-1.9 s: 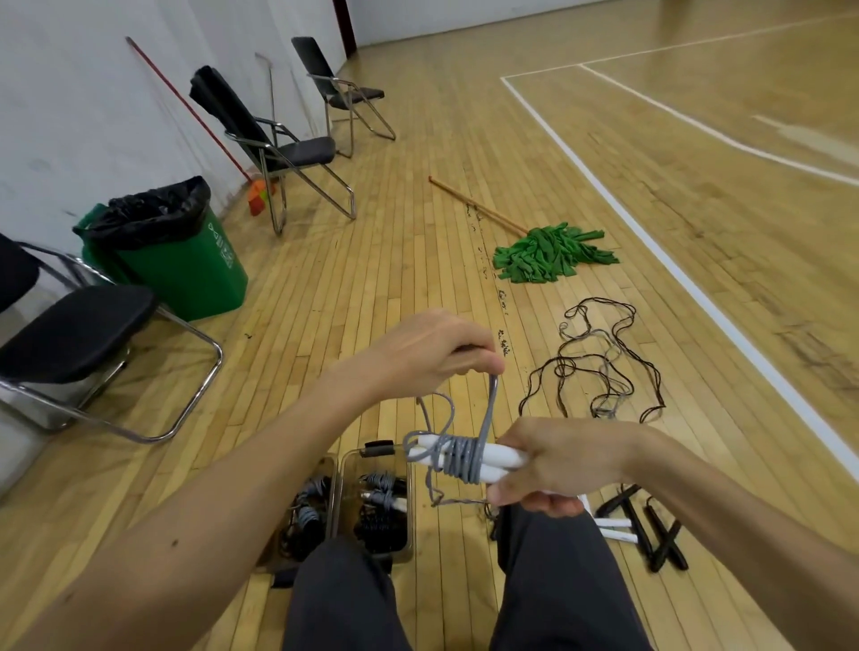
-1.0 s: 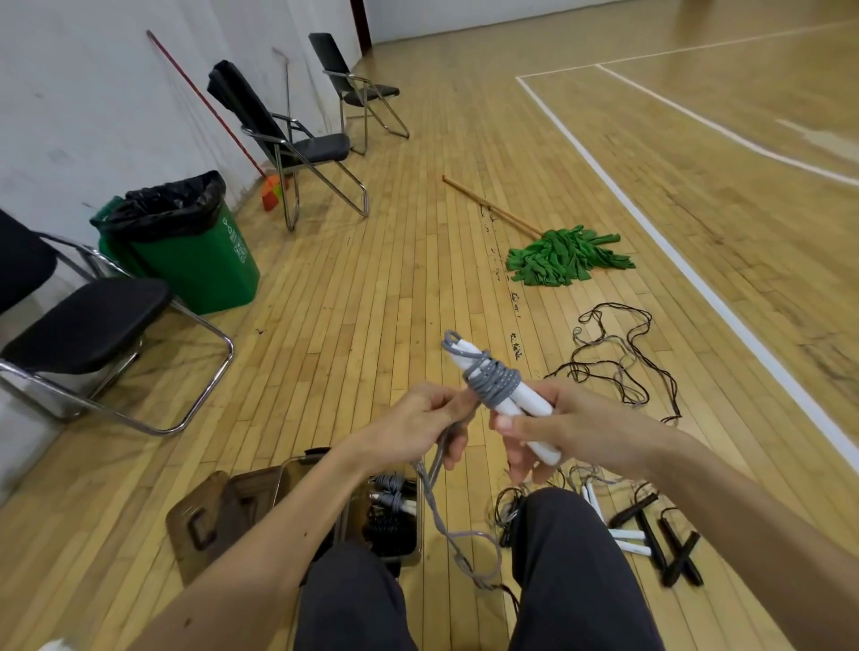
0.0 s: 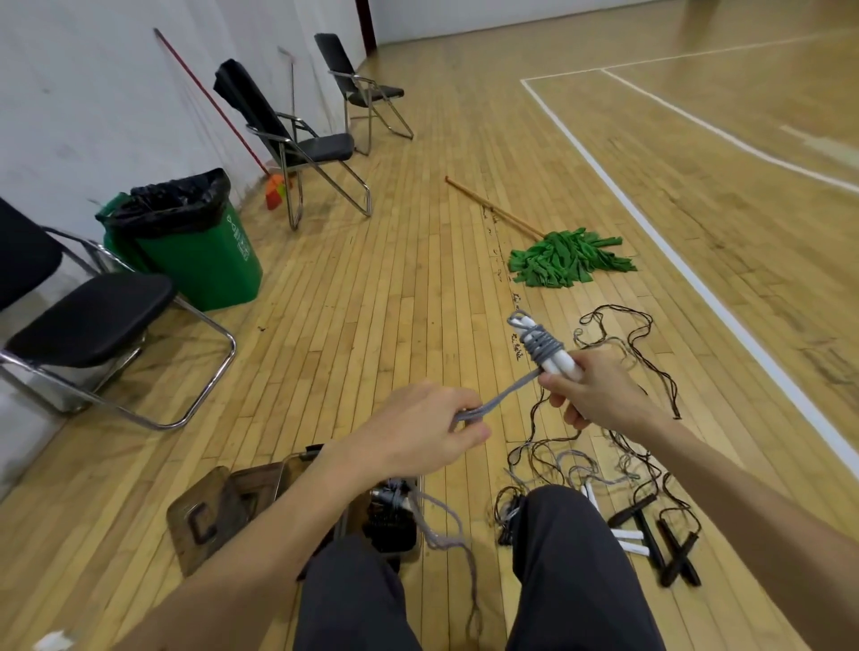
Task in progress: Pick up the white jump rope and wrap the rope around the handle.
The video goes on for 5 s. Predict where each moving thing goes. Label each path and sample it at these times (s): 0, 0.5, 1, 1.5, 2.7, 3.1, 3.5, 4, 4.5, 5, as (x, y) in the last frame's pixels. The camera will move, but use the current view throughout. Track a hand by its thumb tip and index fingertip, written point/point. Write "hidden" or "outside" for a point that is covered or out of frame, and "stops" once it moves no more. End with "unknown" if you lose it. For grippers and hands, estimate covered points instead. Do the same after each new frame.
white-handled jump rope with gray cord: (544, 349) (481, 417) (440, 480) (451, 404) (516, 331) (464, 421) (435, 471) (413, 494) (435, 383) (461, 342)
left hand: (495, 421)/(468, 436) (502, 368)/(477, 364) (471, 376)/(446, 378) (450, 397)/(438, 410) (477, 417)/(444, 439) (467, 384)/(448, 383) (466, 372)/(432, 370) (455, 384)/(432, 390) (434, 399)/(424, 430) (468, 450)/(469, 473)
right hand: (542, 376)/(547, 381) (485, 439)/(500, 443) (454, 514)/(474, 512) (473, 478)/(459, 457) (521, 368)/(524, 367) (490, 454)/(498, 460) (468, 504)/(483, 505) (450, 531)/(462, 523) (450, 446)/(461, 433) (478, 383)/(485, 358)

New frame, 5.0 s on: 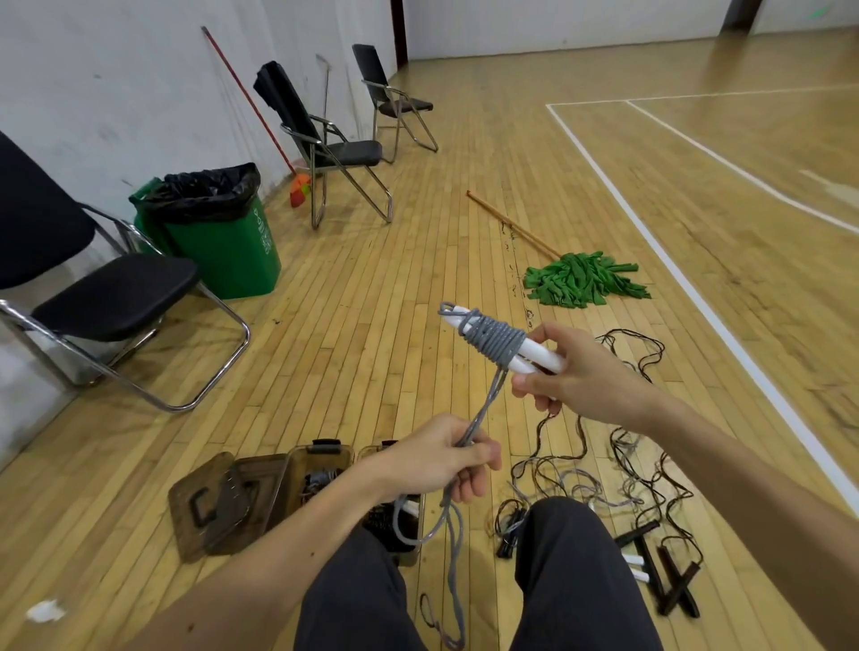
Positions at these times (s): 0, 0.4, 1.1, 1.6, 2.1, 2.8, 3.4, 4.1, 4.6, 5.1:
white-handled jump rope with gray cord: (498, 341) (504, 365) (476, 456) (463, 457) (490, 361) (529, 324) (528, 342) (478, 486) (459, 474) (550, 360)
left hand: (497, 445)/(496, 467) (483, 417)/(473, 420) (511, 424)/(506, 404) (493, 418)/(488, 415) (492, 400)/(501, 413) (509, 421)/(507, 411) (502, 446)/(489, 431) (506, 313)/(482, 339) (497, 338)/(479, 368) (502, 354)/(519, 413)
right hand: (512, 381)/(519, 358) (517, 397)/(522, 387) (511, 478)/(522, 477) (477, 473)/(514, 482) (513, 368)/(523, 414) (537, 358)/(546, 363) (536, 373)/(544, 380) (509, 516)/(528, 512) (474, 506)/(524, 507) (589, 376)/(563, 404)

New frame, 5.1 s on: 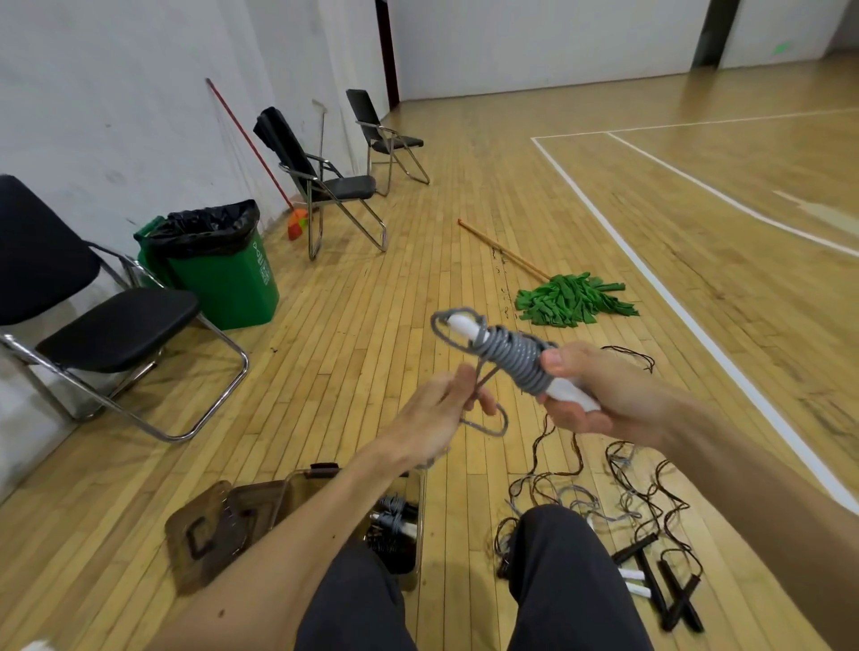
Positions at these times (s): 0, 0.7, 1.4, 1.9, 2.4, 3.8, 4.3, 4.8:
white-handled jump rope with gray cord: (517, 360) (527, 342) (484, 442) (472, 450) (486, 368) (495, 450) (470, 502) (466, 421)
left hand: (478, 359)/(496, 413) (484, 459)/(473, 465) (493, 384)/(488, 376) (496, 371)/(450, 396) (493, 372)/(471, 429) (496, 398)/(486, 379) (482, 416)/(424, 418) (481, 399)/(470, 419)
right hand: (541, 366)/(529, 397) (532, 372)/(538, 377) (498, 464)/(520, 463) (505, 480)/(518, 471) (506, 407)/(504, 413) (508, 470)/(534, 470) (504, 518)/(528, 509) (498, 452)/(508, 454)

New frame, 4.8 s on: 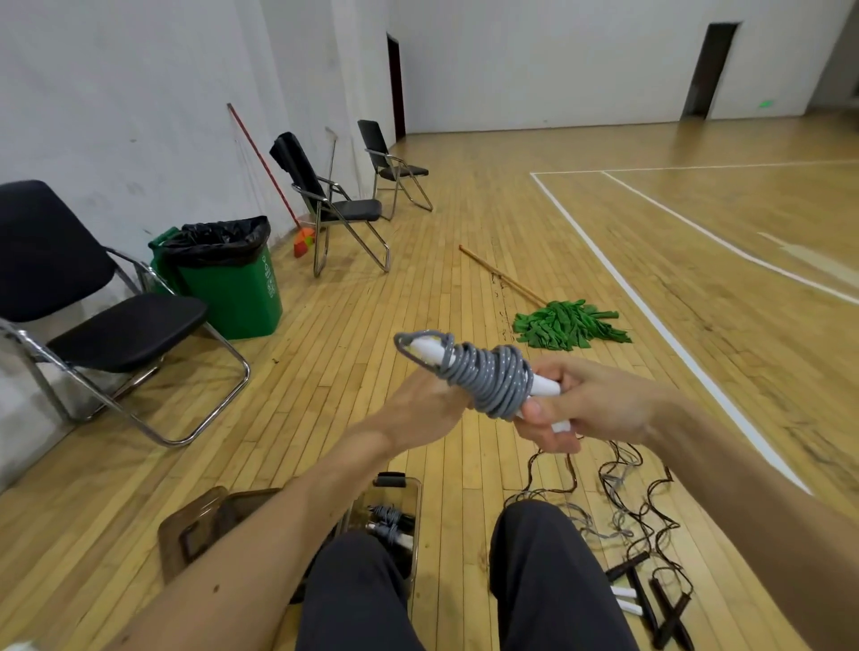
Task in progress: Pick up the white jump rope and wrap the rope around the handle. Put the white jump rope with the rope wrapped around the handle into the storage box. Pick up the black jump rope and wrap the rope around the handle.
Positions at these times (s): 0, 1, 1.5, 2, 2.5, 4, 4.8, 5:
white-handled jump rope with gray cord: (489, 378) (300, 440) (304, 507) (312, 520) stops
black-handled jump rope with dark cord: (500, 570) (500, 570) (500, 570) (500, 570) (500, 570) (488, 379) (473, 190) (475, 232)
left hand: (493, 381)/(482, 401) (298, 422)/(306, 431) (304, 506)/(304, 511) (310, 522)/(305, 536) (402, 466)/(403, 468) (494, 382)/(496, 391) (541, 105)/(539, 152) (508, 163)/(520, 193)
right hand: (513, 409)/(517, 423) (332, 451)/(320, 427) (316, 529)/(316, 500) (319, 548)/(314, 522) (419, 472)/(419, 478) (496, 342)/(475, 366) (508, 130)/(519, 153) (516, 146)/(547, 144)

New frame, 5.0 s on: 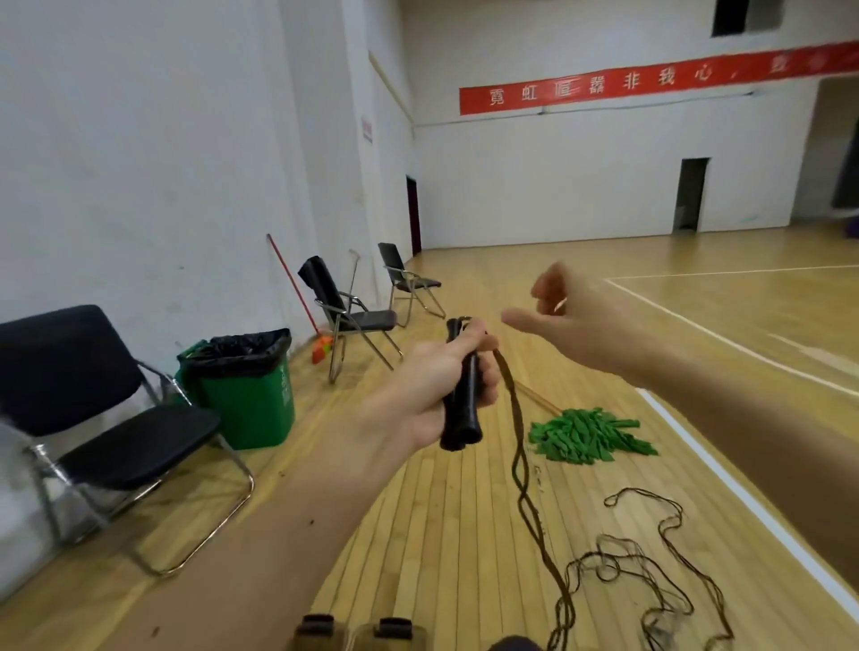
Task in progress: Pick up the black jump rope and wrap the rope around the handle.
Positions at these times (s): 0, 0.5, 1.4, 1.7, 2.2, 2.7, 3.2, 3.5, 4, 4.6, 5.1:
black-handled jump rope with dark cord: (462, 385) (571, 502) (600, 524) (616, 521) (598, 543) (606, 613) (606, 615) (607, 611) (590, 567) (576, 504) (570, 526)
left hand: (489, 324)/(503, 347) (560, 439)/(571, 453) (550, 461)/(589, 515) (579, 488)/(618, 527) (596, 559)/(593, 587) (590, 614)/(575, 616) (613, 609)/(608, 603) (615, 599)/(613, 592) (587, 519)/(592, 561) (561, 542)/(578, 573) (559, 535)/(547, 528)
right hand: (495, 311)/(525, 305) (549, 509)/(555, 532) (601, 540)/(609, 575) (615, 534)/(627, 569) (597, 557)/(607, 591) (598, 629)/(633, 650) (595, 628)/outside (601, 624)/(659, 650) (580, 578)/(636, 611) (572, 506)/(607, 550) (559, 530)/(602, 562)

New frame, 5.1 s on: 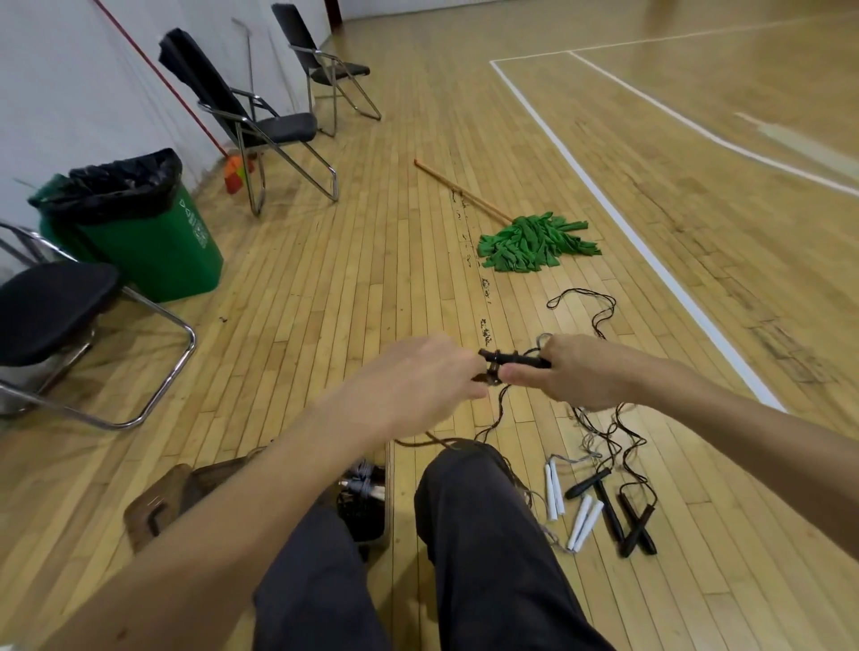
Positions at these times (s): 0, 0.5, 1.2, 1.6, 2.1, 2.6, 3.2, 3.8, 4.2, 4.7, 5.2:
black-handled jump rope with dark cord: (510, 364) (490, 420) (481, 364) (470, 354) (479, 347) (485, 379) (492, 393) (495, 349) (490, 291) (484, 306) (466, 334)
left hand: (496, 379)/(484, 368) (503, 379)/(495, 382) (492, 359)/(493, 378) (455, 360)/(482, 374) (474, 392)/(467, 424) (467, 385)/(454, 380) (506, 353)/(499, 343) (489, 302)/(524, 338) (474, 320)/(504, 313) (467, 356)/(466, 349) (444, 360)/(427, 356)
right hand: (497, 367)/(543, 390) (484, 435)/(553, 437) (483, 372)/(521, 417) (463, 396)/(478, 401) (475, 366)/(500, 375) (473, 402)/(514, 411) (494, 434)/(544, 427) (507, 404)/(522, 394) (491, 326)/(502, 318) (481, 329)/(494, 331) (469, 356)/(493, 361)

